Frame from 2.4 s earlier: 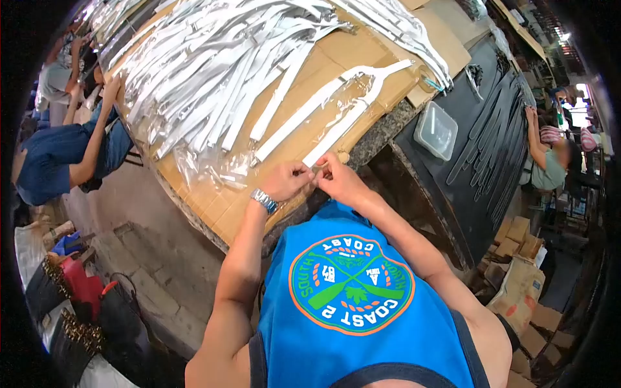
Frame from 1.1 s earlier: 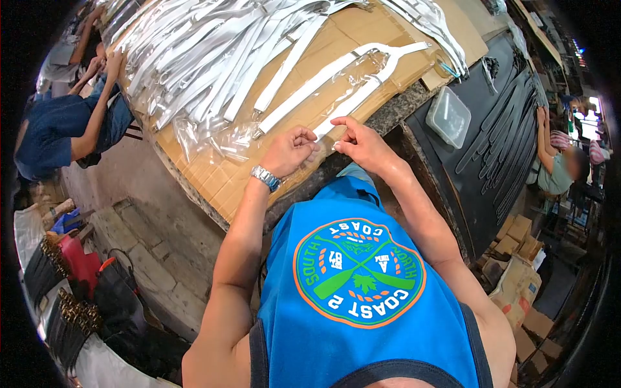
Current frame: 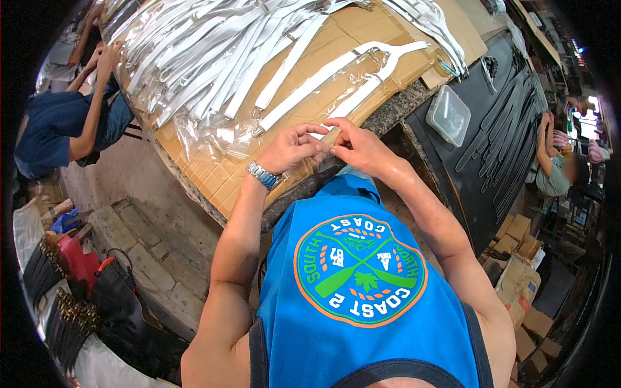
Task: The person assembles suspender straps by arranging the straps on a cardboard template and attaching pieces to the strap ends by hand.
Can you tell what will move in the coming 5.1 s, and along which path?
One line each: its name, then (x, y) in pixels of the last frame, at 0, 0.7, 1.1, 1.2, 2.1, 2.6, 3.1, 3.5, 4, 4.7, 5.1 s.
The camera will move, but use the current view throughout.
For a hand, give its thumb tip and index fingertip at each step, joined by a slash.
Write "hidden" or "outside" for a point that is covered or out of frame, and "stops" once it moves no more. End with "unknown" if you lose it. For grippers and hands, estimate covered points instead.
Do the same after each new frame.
white Y-shaped suspender: (359, 95) (359, 95) (351, 101) stops
small clear plastic sleeve: (328, 142) (326, 150) (288, 166) (289, 166) (286, 167) stops
left hand: (319, 147)/(326, 133) (323, 150)/(324, 131) (290, 154)/(290, 146) (283, 166)/(282, 154) (278, 164)/(270, 155) (275, 169)/(268, 160) (275, 175)/(268, 164) (273, 176)/(267, 163) (272, 179)/(266, 161) (272, 176)/(264, 160) (274, 174)/(264, 158)
right hand: (336, 150)/(329, 124) (329, 152)/(328, 127) (326, 142)/(324, 122) (326, 140)/(323, 120) (313, 135)/(312, 117) (307, 138)/(305, 121) (309, 139)/(306, 123) (309, 138)/(306, 123) (307, 139)/(308, 119) (310, 137)/(308, 119) (314, 134)/(310, 117)

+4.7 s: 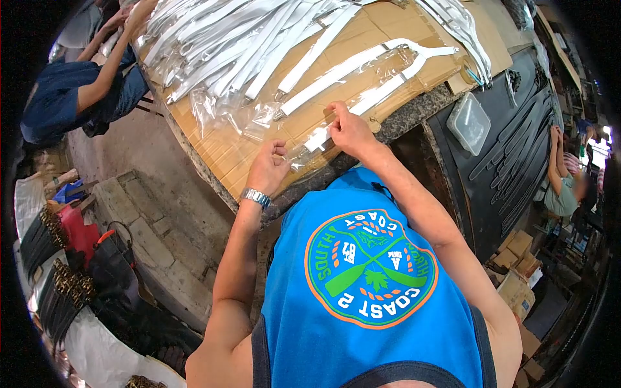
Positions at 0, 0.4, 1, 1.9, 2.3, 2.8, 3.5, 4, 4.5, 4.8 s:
white Y-shaped suspender: (376, 96) (379, 95) (380, 95) (406, 79) (407, 82) (397, 86) (410, 74) stops
small clear plastic sleeve: (299, 156) (298, 153) (300, 152) (324, 132) (323, 134) hidden hidden (312, 148) stops
left hand: (289, 163)/(282, 145) (290, 160)/(282, 143) (290, 159)/(283, 146) (331, 154)/(331, 139) (330, 154)/(330, 141) (328, 151)/(328, 142) (320, 150)/(322, 137) stops
right hand: (332, 127)/(332, 108) (336, 124)/(333, 106) (334, 126)/(332, 106) (337, 128)/(347, 91) (338, 124)/(350, 92) (396, 149)/(396, 141) (433, 69)/(429, 56) (431, 64)/(429, 55) (431, 64)/(427, 53) (435, 62)/(433, 49)

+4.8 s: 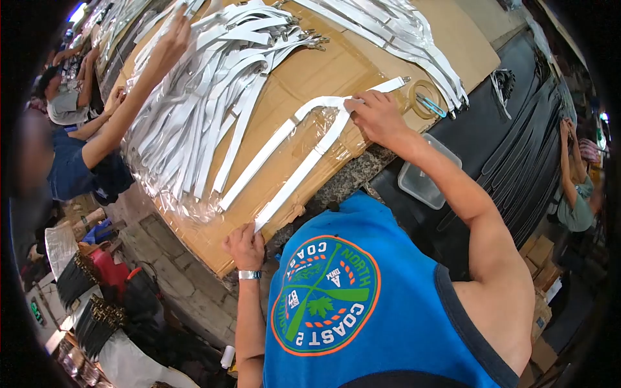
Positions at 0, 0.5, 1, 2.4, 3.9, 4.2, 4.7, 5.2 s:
white Y-shaped suspender: (319, 150) (316, 152) (291, 174) (290, 184) (262, 209) (259, 210) (279, 192) (286, 186)
small clear plastic sleeve: (257, 226) (253, 232) (249, 238) stops
small clear plastic sleeve: hidden hidden (208, 224) (214, 233) (210, 225) (216, 227) (227, 218) (229, 218)
left hand: (257, 234)/(254, 225) (260, 236)/(245, 223) (220, 229)/(203, 233) (225, 234)/(221, 237) (219, 234)/(215, 231) (217, 234)/(216, 230) (218, 219)/(219, 211) (229, 223)/(221, 214)
right hand: (360, 119)/(351, 105) (363, 114)/(358, 97) (290, 166)/(274, 152) (277, 183)/(261, 177) (242, 238)/(227, 230) (230, 253)/(206, 243) (233, 215)/(236, 206) (237, 211)/(243, 204)

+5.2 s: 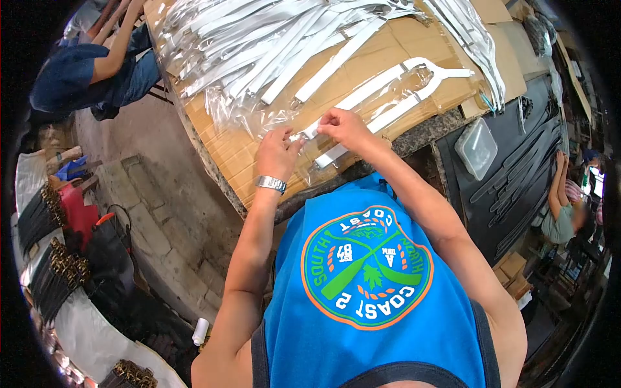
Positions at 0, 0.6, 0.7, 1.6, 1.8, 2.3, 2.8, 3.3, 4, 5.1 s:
white Y-shaped suspender: (390, 114) (390, 116) (390, 115) (397, 111) (404, 108) (406, 105) (406, 101) (409, 101) (402, 104) (392, 109)
small clear plastic sleeve: (299, 137) (299, 137) (298, 138) (324, 119) hidden hidden hidden hidden hidden hidden
left hand: (300, 141)/(289, 130) (297, 143)/(288, 134) (296, 143)/(287, 133) (323, 131)/(323, 124) (323, 130)/(320, 125) (324, 130)/(324, 124) (324, 129)/(324, 122) (326, 129)/(326, 123) (320, 128)/(318, 122) (320, 131)/(321, 124)
right hand: (318, 128)/(323, 125) (329, 119)/(333, 104) (328, 119)/(332, 104) (327, 114)/(333, 103) (343, 112)/(348, 101) (458, 174)/(458, 172) (498, 153)/(500, 149) (493, 145)/(492, 144) (481, 132)/(479, 128) (331, 111)/(329, 100)

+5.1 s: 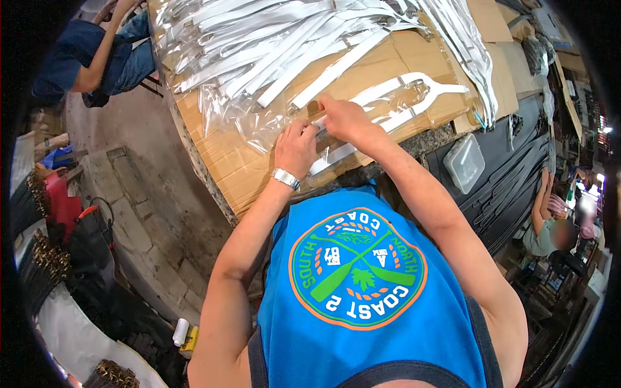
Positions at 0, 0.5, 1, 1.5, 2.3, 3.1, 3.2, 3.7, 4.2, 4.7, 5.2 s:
white Y-shaped suspender: (388, 122) (398, 119) (402, 120) (401, 120) (404, 117) (419, 113) (420, 112) (417, 112) (416, 114) (412, 103) (397, 79)
left hand: (314, 139)/(316, 132) (318, 138)/(318, 133) (318, 138)/(319, 132) (326, 131)/(323, 122) (352, 162)/(355, 140) (377, 150)/(378, 135) (379, 147)/(380, 131) (378, 148)/(380, 135) (382, 149)/(383, 138) (377, 119)/(375, 111) (350, 85)/(347, 84)
right hand: (327, 119)/(325, 108) (337, 113)/(347, 86) (331, 123)/(340, 95) (403, 166)/(404, 159) (426, 130)/(425, 122) (446, 101)/(448, 88) (446, 99)/(448, 86) (437, 103)/(438, 94) (434, 103)/(435, 92) (434, 101)/(436, 93) (433, 80)/(431, 80)

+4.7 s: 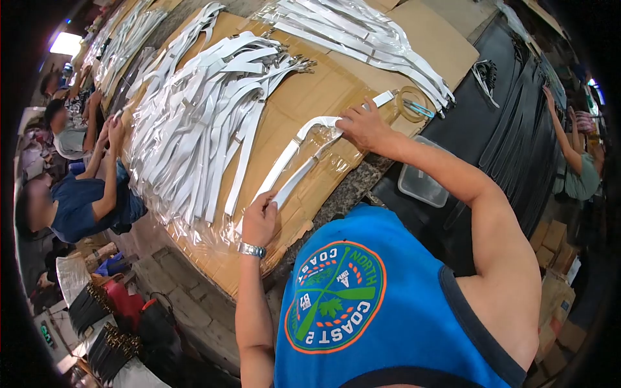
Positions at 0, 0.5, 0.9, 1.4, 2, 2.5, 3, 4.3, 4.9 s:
white Y-shaped suspender: (310, 160) (291, 143) (295, 149) (322, 142) (316, 141) (315, 151) (310, 147) (327, 124) (348, 10)
left hand: (274, 204)/(273, 195) (252, 179)/(254, 175) (268, 155)/(264, 151) (327, 135)/(319, 132) (316, 138)/(318, 140) (308, 158)/(312, 155) (309, 150)/(309, 138) (302, 128)/(301, 98) (269, 13)/outside
right hand: (346, 134)/(341, 125) (328, 115)/(331, 114) (331, 119)/(334, 117) (340, 126)/(341, 122) (347, 123)/(349, 127) (328, 140)/(329, 149) (324, 149)/(325, 152) (349, 77)/(349, 26) unknown

